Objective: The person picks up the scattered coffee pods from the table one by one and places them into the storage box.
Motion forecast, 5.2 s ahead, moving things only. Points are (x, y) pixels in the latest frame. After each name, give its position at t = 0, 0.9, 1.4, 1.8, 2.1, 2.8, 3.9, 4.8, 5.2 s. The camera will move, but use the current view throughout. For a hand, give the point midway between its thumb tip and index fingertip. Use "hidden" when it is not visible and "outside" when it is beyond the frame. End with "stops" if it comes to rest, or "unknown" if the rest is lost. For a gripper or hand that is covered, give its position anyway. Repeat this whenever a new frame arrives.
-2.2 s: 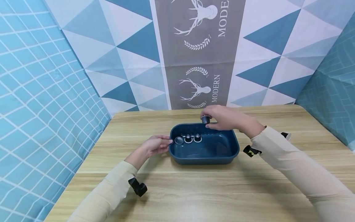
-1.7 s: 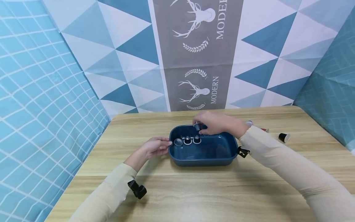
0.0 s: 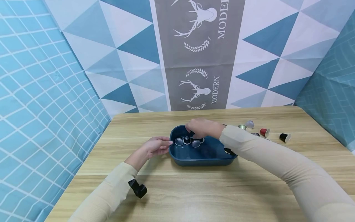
right hand: (189, 135) (199, 135) (207, 134) (216, 134) (224, 133) (237, 132) (256, 138) (261, 145) (262, 146)

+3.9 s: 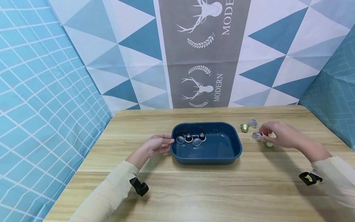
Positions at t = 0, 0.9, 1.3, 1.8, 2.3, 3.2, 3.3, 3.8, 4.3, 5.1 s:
gold-green coffee pod: (270, 144) (270, 142) (270, 142) (272, 141) (271, 142) (270, 143) (269, 143) (264, 138) (259, 137) (252, 134)
right hand: (260, 138) (265, 145) (265, 145) (267, 145) (267, 144) (264, 146) (263, 146) (258, 142) (253, 141) (245, 138)

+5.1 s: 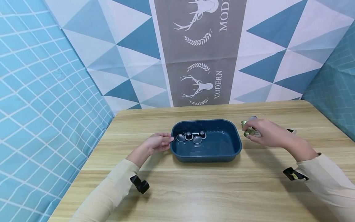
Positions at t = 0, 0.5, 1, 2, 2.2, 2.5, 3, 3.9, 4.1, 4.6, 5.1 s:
gold-green coffee pod: (250, 132) (246, 130) (241, 128) (224, 126) (221, 126) (217, 126) (212, 127) hidden hidden (210, 137) (208, 136)
right hand: (244, 136) (241, 133) (234, 132) (219, 131) (216, 131) (213, 131) (207, 132) (203, 136) (204, 136) (204, 135) (204, 132)

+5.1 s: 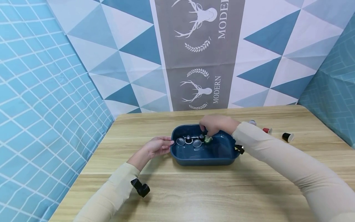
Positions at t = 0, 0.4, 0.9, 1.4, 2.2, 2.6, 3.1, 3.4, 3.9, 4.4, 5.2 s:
right hand: (203, 135) (209, 133) (221, 133) (230, 132) (245, 130) (248, 131) (252, 135) (251, 136) (252, 137) (252, 139) (249, 140)

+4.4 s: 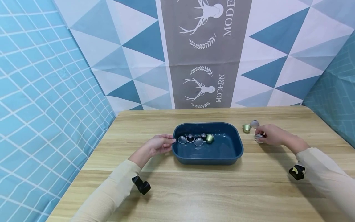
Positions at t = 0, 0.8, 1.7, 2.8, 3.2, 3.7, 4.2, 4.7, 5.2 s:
dark coffee pod with silver lid: (259, 138) (257, 139) (252, 137) (249, 135) (248, 134) (247, 134) (243, 132) (234, 132) (225, 134)
right hand: (255, 139) (252, 140) (248, 140) (244, 138) (244, 137) (243, 137) (238, 135) (230, 135) (221, 138)

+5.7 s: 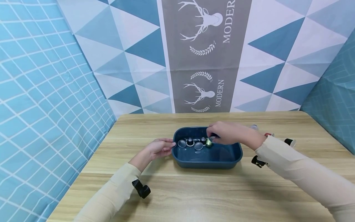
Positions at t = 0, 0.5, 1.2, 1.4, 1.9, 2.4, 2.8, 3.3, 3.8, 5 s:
dark coffee pod with silver lid: (214, 137) (202, 139) (191, 146) (182, 144) (182, 144) (183, 145) (184, 147) stops
right hand: (209, 141) (199, 143) (185, 147) (183, 148) (180, 148) (180, 149) (181, 149) (187, 151) (195, 148) (211, 139)

